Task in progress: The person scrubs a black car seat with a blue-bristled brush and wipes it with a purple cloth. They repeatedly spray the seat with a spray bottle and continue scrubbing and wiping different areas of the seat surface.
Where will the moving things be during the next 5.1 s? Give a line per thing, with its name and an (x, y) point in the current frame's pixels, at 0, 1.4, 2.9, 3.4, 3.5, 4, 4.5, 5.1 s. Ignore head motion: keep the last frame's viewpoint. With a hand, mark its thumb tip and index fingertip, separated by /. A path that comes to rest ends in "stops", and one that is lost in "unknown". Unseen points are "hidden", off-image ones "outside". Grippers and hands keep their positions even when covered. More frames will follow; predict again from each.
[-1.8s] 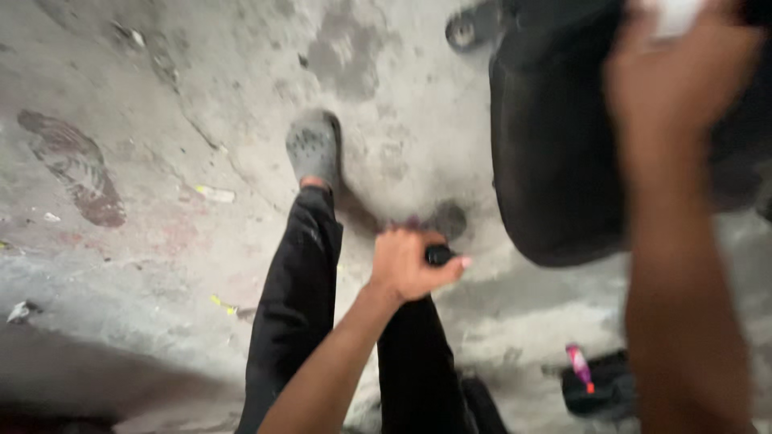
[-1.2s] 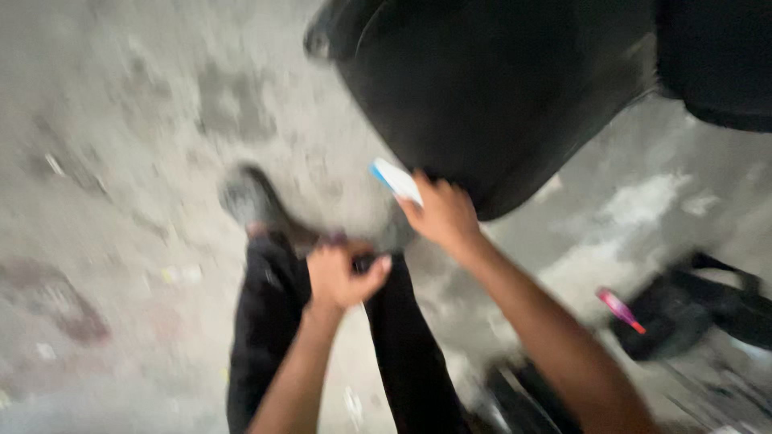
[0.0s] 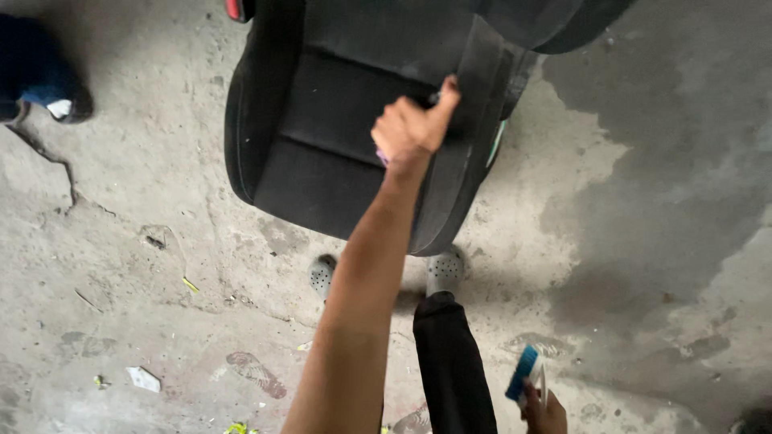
white scrub brush with blue bristles: (528, 375) (413, 298) (458, 78) (474, 75) (498, 9) (487, 12) (462, 32) (416, 21)
spray bottle with black top: (433, 101) hidden (350, 259) (355, 266) (357, 266) (362, 263) (360, 255) (357, 249)
purple cloth: (384, 156) hidden (347, 233) (344, 241) (347, 239) (350, 237) (347, 231) (340, 226)
left hand: (456, 84)/(411, 113) (300, 48)/(290, 63) (345, 252)/(371, 259) (357, 260)/(375, 263) (359, 260)/(377, 264) (361, 257)/(380, 262) (362, 245)/(380, 249) (359, 240)/(375, 243)
right hand: (525, 371)/(524, 388) (412, 304)/(409, 316) (454, 79)/(472, 70) (480, 92)/(498, 59) (487, 61)/(505, 19) (500, 43)/(504, 5) (460, 63)/(467, 20) (434, 55)/(435, 8)

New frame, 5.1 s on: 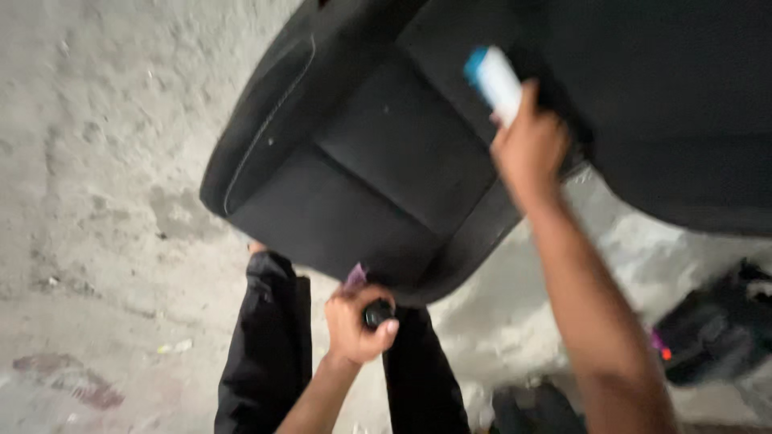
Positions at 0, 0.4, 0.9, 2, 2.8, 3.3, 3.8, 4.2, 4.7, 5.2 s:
white scrub brush with blue bristles: (495, 82) (527, 68) (438, 108) (491, 5) (476, 20) (547, 111) (545, 114) (504, 69) (522, 76) (516, 82)
spray bottle with black top: (378, 315) (379, 311) (377, 305) (376, 300) (375, 301) (377, 305) (383, 301) (375, 303) (377, 302) (370, 301)
left hand: (400, 318)/(387, 303) (401, 313)/(389, 298) (397, 312)/(386, 297) (404, 301)/(387, 290) (394, 293)/(386, 285) (395, 299)/(389, 300) (406, 298)/(395, 298) (404, 294)/(394, 296) (402, 294)/(393, 296) (395, 290)/(389, 295)
right hand: (493, 123)/(523, 88) (501, 117)/(539, 77) (467, 136)/(490, 79) (483, 69)/(506, 10) (484, 58)/(508, 6) (536, 129)/(564, 89) (531, 135)/(560, 94) (507, 90)/(527, 55) (516, 115)/(545, 77) (524, 113)/(558, 68)

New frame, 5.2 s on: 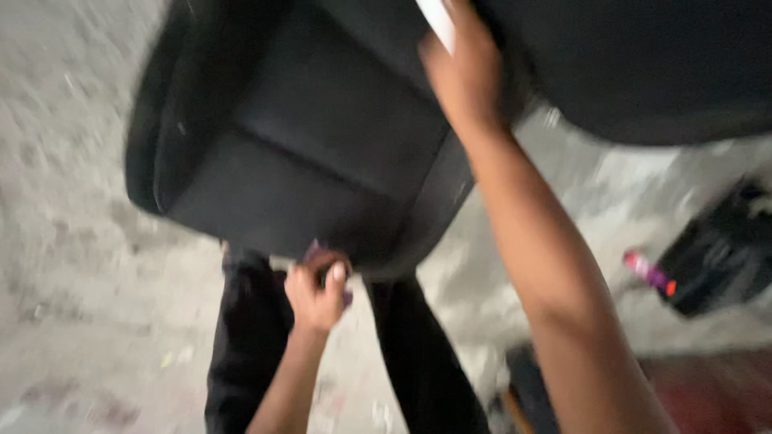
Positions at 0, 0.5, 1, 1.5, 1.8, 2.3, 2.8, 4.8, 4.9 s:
white scrub brush with blue bristles: (437, 19) (436, 25) outside (329, 4) outside (473, 75) (521, 131) (365, 327) (335, 341)
spray bottle with black top: (327, 275) (324, 279) (323, 276) (335, 275) (332, 275) (331, 269) (332, 272) (371, 214) (393, 182)
purple cloth: (318, 253) (317, 254) (336, 300) (341, 299) (339, 302) (340, 300) (341, 304) (361, 194) (375, 163)
left hand: (347, 260)/(350, 267) (338, 262)/(345, 270) (332, 264)/(341, 270) (329, 257)/(345, 268) (323, 256)/(343, 269) (317, 248)/(343, 263) (314, 254)/(342, 266) (404, 204)/(380, 202) (427, 178)/(395, 173)
right hand: (455, 53)/outside (450, 75)/(467, 38) (379, 22)/outside (320, 37)/outside (340, 8)/outside (441, 69)/(449, 59) (491, 131)/(499, 116) (382, 346)/(381, 339) (354, 351)/(357, 347)

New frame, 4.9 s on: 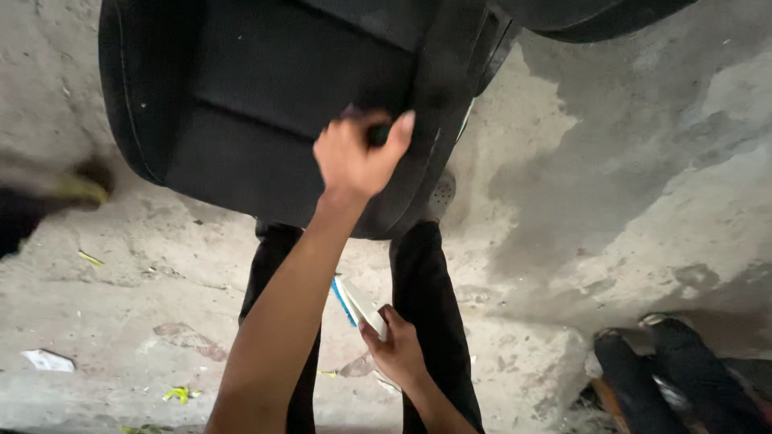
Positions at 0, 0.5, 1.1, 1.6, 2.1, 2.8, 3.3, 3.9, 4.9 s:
white scrub brush with blue bristles: (358, 306) (379, 284) (379, 282) (381, 281) (386, 278) (491, 145) (518, 5) outside outside
spray bottle with black top: (378, 133) (398, 53) (391, 45) (391, 52) (377, 70) (354, 182) (361, 273) (365, 275) (354, 263)
purple cloth: (353, 115) (415, 123) (415, 116) (405, 127) (394, 136) (367, 226) (356, 252) (345, 254) (334, 242)
left hand: (409, 123)/(384, 124) (415, 21)/(417, 77) (410, 13)/(403, 60) (408, 23)/(401, 72) (400, 37)/(381, 85) (346, 150)/(371, 186) (375, 259)/(380, 256) (380, 268)/(383, 268) (365, 253)/(370, 255)
right hand: (377, 317)/(382, 313) (374, 307)/(374, 314) (377, 304)/(375, 311) (379, 304)/(378, 308) (387, 294)/(385, 307) (475, 173)/(507, 144) (523, 33)/outside (561, 7)/outside (546, 36)/outside

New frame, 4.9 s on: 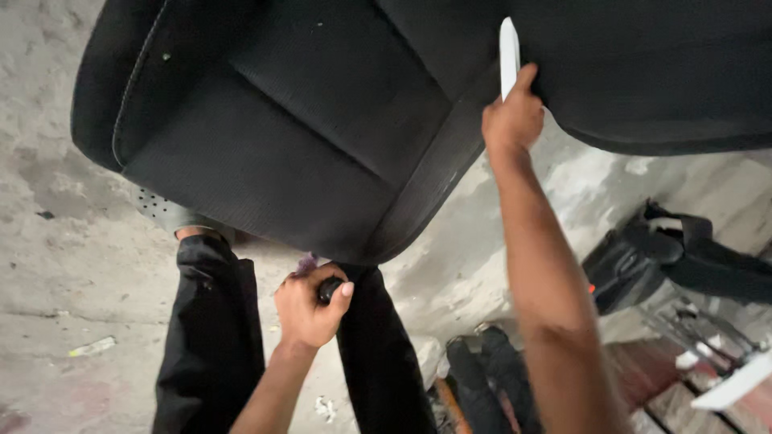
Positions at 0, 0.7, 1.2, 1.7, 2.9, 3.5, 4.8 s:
white scrub brush with blue bristles: (509, 57) (499, 50) (476, 65) (422, 93) (511, 34) (383, 96) (370, 277)
spray bottle with black top: (330, 289) (323, 292) (327, 293) (335, 288) (340, 280) (329, 280) (432, 82)
purple cloth: (308, 264) (307, 269) (308, 271) (313, 266) (314, 257) (316, 256) (425, 136)
left hand: (354, 280)/(342, 280) (346, 282)/(336, 280) (352, 280)/(340, 280) (355, 279)/(343, 276) (361, 267)/(350, 266) (349, 264)/(345, 274) (426, 24)/(424, 90)
right hand: (495, 118)/(527, 83) (481, 93)/(523, 51) (465, 98)/(505, 61) (444, 119)/(473, 69) (490, 64)/(529, 26) (415, 150)/(440, 109) (383, 288)/(390, 282)

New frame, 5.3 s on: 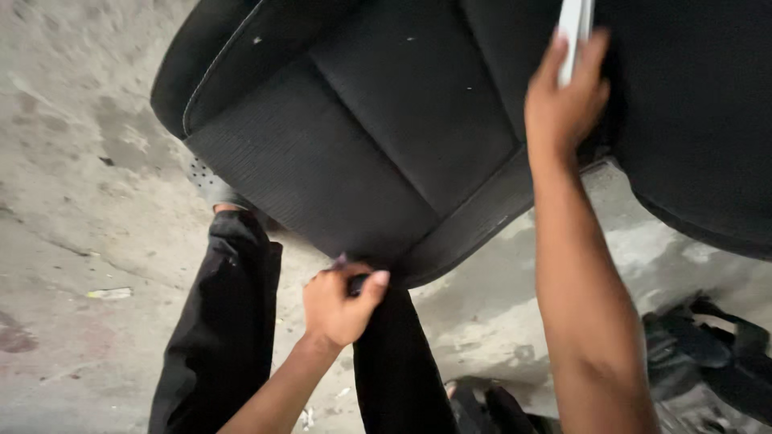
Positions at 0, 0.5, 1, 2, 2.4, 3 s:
white scrub brush with blue bristles: (575, 30) outside outside (422, 72) outside outside
spray bottle with black top: (361, 285) (356, 289) (347, 279) (354, 274) (351, 276) (335, 271)
purple cloth: (341, 262) (346, 264) (341, 253) (356, 311) (353, 306) (344, 300)
left hand: (380, 271)/(369, 281) (382, 276)/(377, 285) (372, 263)/(370, 273) (374, 260)/(371, 284) (363, 260)/(367, 278) (343, 259)/(359, 274)
right hand: (565, 61)/(592, 44) (572, 29)/(574, 24) outside/(549, 1) (469, 79)/(453, 98) outside outside

